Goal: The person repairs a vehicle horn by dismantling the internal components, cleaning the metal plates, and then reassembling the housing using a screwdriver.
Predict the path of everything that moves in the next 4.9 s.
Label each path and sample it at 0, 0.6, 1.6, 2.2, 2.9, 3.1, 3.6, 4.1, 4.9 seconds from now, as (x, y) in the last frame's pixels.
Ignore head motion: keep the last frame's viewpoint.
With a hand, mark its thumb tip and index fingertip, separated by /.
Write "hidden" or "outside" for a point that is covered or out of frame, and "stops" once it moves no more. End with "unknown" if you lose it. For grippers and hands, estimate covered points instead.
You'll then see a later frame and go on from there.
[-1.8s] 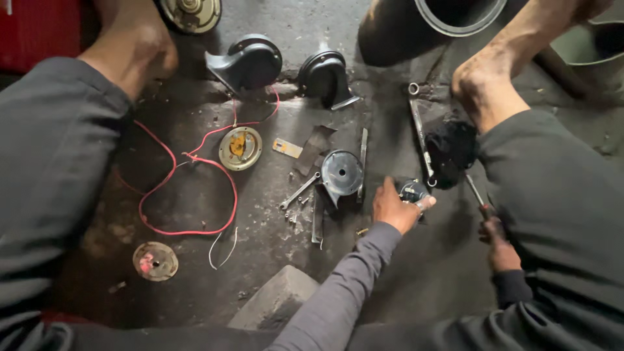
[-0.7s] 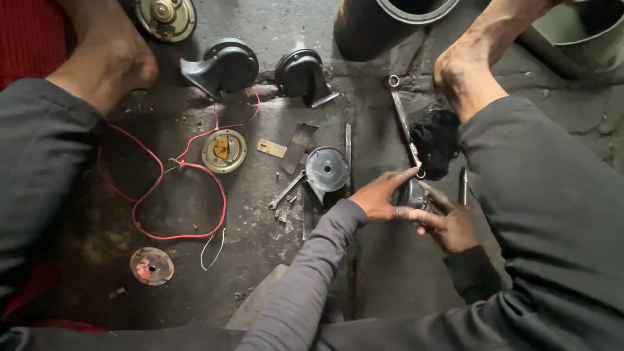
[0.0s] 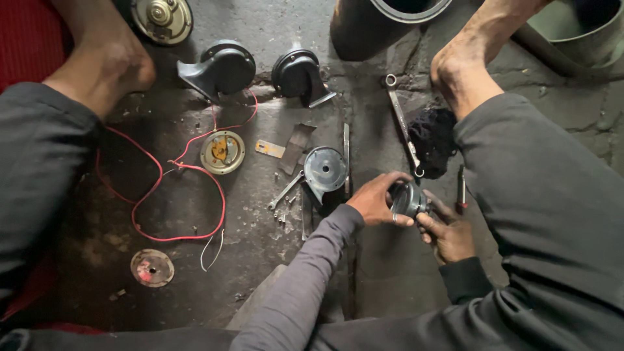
black plastic horn housing: (406, 199) (406, 199) (404, 201) (410, 199) (412, 198) (409, 188) (414, 191) (380, 200) (382, 203)
black horn coil cup: (421, 202) (425, 203) (424, 205) (428, 204) hidden hidden hidden (391, 192) (394, 196)
screwdriver with red and black handle: (463, 199) (463, 199) (463, 199) (463, 199) (463, 202) (463, 204) (456, 210) (449, 216) (446, 209)
left hand: (412, 224)/(412, 178) (410, 225)/(410, 179) (405, 229)/(411, 183) (420, 215)/(417, 179) (420, 224)/(425, 175) (403, 217)/(433, 183) (409, 216)/(419, 170) (384, 184)/(394, 180) (390, 195)/(397, 182)
right hand: (421, 216)/(424, 195) (422, 216)/(425, 194) (414, 219)/(423, 193) (433, 207)/(431, 198) (492, 214)/(467, 208) (488, 211)/(463, 206) (545, 32)/(516, 30) (543, 14)/(517, 14) (543, 17)/(518, 14)

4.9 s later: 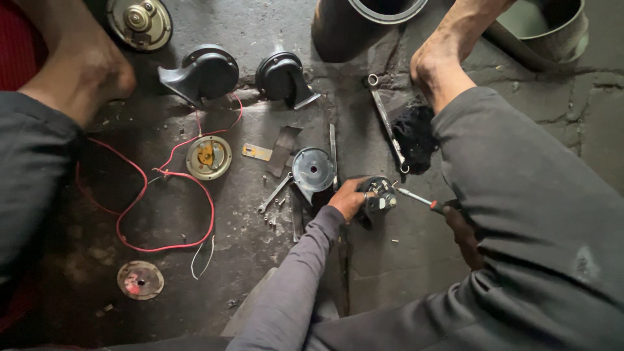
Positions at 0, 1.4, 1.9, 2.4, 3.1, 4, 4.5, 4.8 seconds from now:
black plastic horn housing: (370, 203) (370, 203) (371, 202) (371, 204) (371, 204) (372, 206) (390, 198) (400, 186)
black horn coil cup: (380, 195) (384, 198) (386, 197) (385, 199) (382, 200) (384, 201) (407, 196) (411, 203)
screwdriver with red and black handle: (431, 204) (432, 206) (436, 203) (445, 204) (423, 206) (424, 210) (435, 211) (443, 212)
left hand: (377, 194)/(383, 180) (375, 198)/(382, 184) (375, 200)/(383, 185) (378, 201)/(385, 184) (379, 200)/(387, 184) (383, 203)/(389, 187) (402, 214)/(400, 175) (397, 215)/(406, 173)
right hand: (504, 17)/(482, 15) (504, 21)/(482, 18) (506, 22)/(485, 17) (506, 21)/(485, 17) (503, 21)/(482, 17) (499, 24)/(478, 20) (494, 22)/(473, 18) (493, 23)/(471, 18)

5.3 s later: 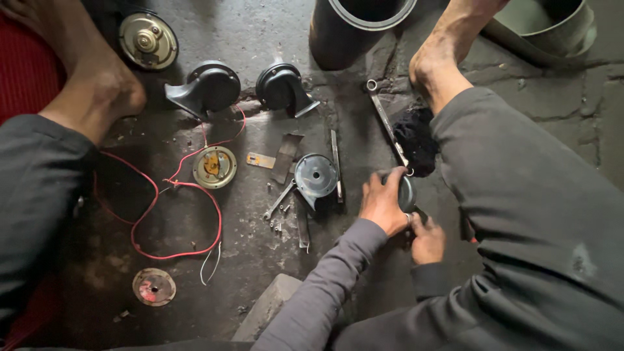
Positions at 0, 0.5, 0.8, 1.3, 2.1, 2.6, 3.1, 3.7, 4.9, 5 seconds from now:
black plastic horn housing: (403, 193) (372, 193) (370, 190) (350, 188) (350, 188) (350, 188) (350, 188) (350, 188) hidden hidden
black horn coil cup: (411, 216) (419, 228) (419, 233) (425, 233) (411, 216) (411, 216) (411, 216) (411, 216) (411, 216) hidden
blue diaphragm disc with orange rim: hidden (419, 206) (416, 205) (423, 205) (270, 218) (187, 253) (224, 198) (244, 189) (123, 260) (115, 264)
brass horn body with orange coil: (215, 167) (215, 167) (215, 167) (215, 167) (215, 167) (215, 167) (215, 167) (215, 161) (213, 198) (213, 199)
red wire: (175, 182) (175, 182) (175, 182) (175, 182) (175, 182) (175, 182) (175, 182) (175, 182) (25, 263) (23, 264)
left hand: (410, 214)/(402, 168) (379, 181)/(361, 176) (381, 180)/(364, 168) (422, 226)/(416, 176) (234, 240)/(283, 166) (97, 316)/(196, 186) (225, 194)/(214, 187) (190, 170)/(175, 167) (51, 261)/(130, 194) (51, 261)/(123, 196)
right hand: (479, 22)/(458, 18) (479, 25)/(459, 21) (474, 25)/(455, 21) (483, 149)/(463, 144) (451, 95)/(449, 100) (221, 261)/(214, 224) (234, 197)/(221, 168) (239, 220)/(244, 162) (137, 295)/(103, 218) (137, 301)/(92, 223)

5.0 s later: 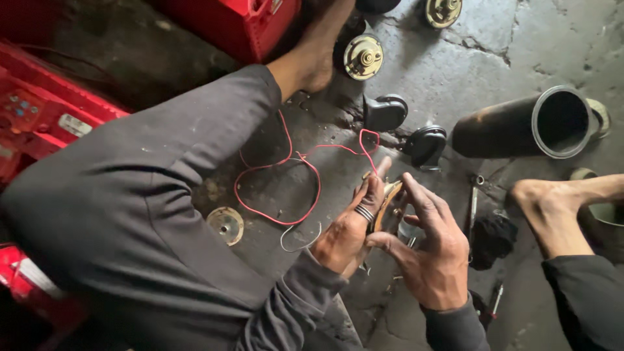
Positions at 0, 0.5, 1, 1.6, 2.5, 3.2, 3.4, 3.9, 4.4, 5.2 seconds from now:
blue diaphragm disc with orange rim: (388, 207) (382, 206) (392, 200) (415, 234) (420, 238) (459, 252) (451, 249) (435, 239) (414, 211) (368, 163)
brass horn body with orange coil: (378, 197) (378, 199) (390, 195) (422, 224) (423, 228) (422, 229) (425, 230) (431, 237) (414, 210) (342, 163)
red wire: (301, 158) (301, 158) (297, 160) (285, 168) (290, 169) (300, 166) (303, 164) (302, 163) (306, 164) (349, 92)
left hand: (366, 178)/(387, 163) (361, 174)/(381, 157) (388, 201)/(384, 160) (402, 225)/(426, 180) (409, 224)/(439, 189) (399, 197)/(427, 180) (402, 198)/(431, 181) (418, 211)/(444, 189) (414, 215)/(422, 180) (365, 143)/(350, 108)
right hand: (368, 240)/(409, 175) (365, 239)/(397, 172) (370, 237)/(408, 177) (376, 263)/(445, 208) (381, 264)/(454, 219) (427, 285)/(491, 221) (418, 281)/(481, 218) (411, 273)/(468, 211) (391, 253)/(445, 202) (356, 233)/(352, 234)

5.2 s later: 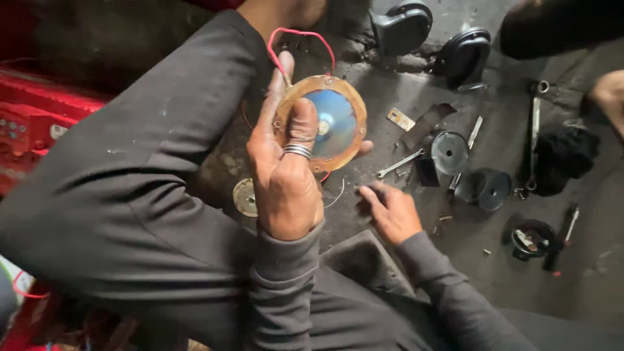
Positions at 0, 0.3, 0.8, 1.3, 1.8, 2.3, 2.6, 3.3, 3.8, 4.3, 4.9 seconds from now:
blue diaphragm disc with orange rim: (323, 124) (360, 141) (379, 215) (346, 240) (336, 237) (331, 233) (324, 226) (329, 235) (324, 235) stops
brass horn body with orange coil: (320, 121) (359, 135) (377, 195) (345, 224) (336, 219) (331, 211) (322, 205) (325, 214) stops
red wire: (293, 32) (344, 30) (365, 103) (318, 128) (312, 124) (317, 118) (315, 116) (321, 117) (315, 118) (318, 117) (321, 117)
thin white wire: (336, 195) (346, 183) (370, 151) (364, 154) stops
left hand: (302, 102)/(292, 56) (344, 120)/(333, 62) (374, 209)/(357, 119) outside outside outside outside outside outside outside outside
right hand: (363, 192)/(362, 193) (340, 195)/(339, 192) (478, 187)/(478, 171) (445, 216)/(444, 205) (447, 211)/(446, 202) (449, 203)/(454, 186) (431, 202)/(435, 178) (418, 210)/(423, 202) (419, 204)/(428, 193) (416, 201)/(423, 192) (426, 200)/(433, 189)

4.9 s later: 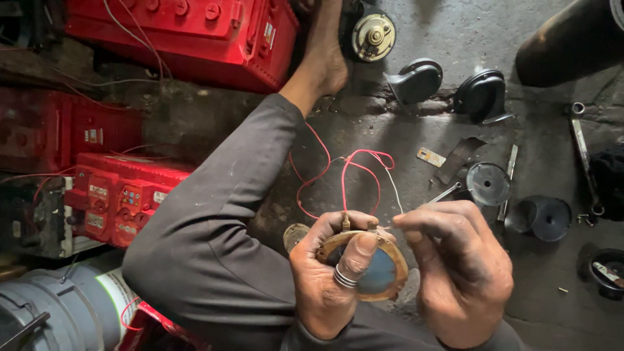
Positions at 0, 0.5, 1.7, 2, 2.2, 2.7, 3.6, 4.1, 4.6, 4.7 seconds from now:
blue diaphragm disc with orange rim: (364, 266) (356, 265) (349, 261) (349, 260) (348, 258) (354, 260) (355, 258) stops
thin white wire: (393, 182) (394, 185) (401, 190) (403, 191) (402, 190) (407, 183) (416, 183) stops
left hand: (358, 20)/outside (345, 14)/outside (327, 1)/outside (354, 18)/outside (346, 18)/outside (355, 29)/outside (381, 46)/outside (343, 16)/outside outside outside
right hand: (410, 227)/(409, 217) (416, 235)/(415, 229) (420, 246)/(421, 239) (418, 256)/(418, 246) (416, 247)/(421, 242) (417, 235)/(421, 223) (421, 228)/(427, 218) (421, 229)/(420, 219) (422, 225)/(421, 215) (423, 224)/(423, 215)

